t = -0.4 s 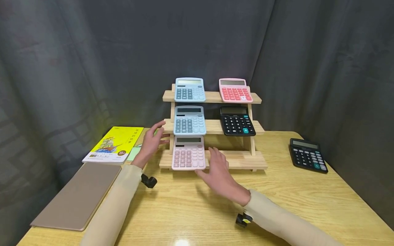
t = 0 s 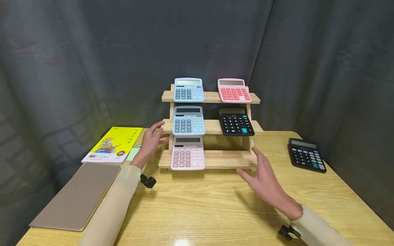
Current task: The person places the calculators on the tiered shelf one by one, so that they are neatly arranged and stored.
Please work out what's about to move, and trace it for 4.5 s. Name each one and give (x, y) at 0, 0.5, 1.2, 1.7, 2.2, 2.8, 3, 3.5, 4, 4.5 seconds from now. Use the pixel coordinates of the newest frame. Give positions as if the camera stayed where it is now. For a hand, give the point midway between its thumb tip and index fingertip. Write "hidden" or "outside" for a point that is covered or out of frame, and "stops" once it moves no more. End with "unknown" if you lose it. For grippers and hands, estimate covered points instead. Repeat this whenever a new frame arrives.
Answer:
black calculator: (307, 154) (307, 154) (307, 154) (306, 154) (301, 155) (292, 155) (287, 157) (266, 165) (244, 164) hidden
right hand: (249, 159) (303, 160) (316, 161) (314, 160) (308, 159) (295, 162) (292, 165) (272, 172) (250, 170) unknown

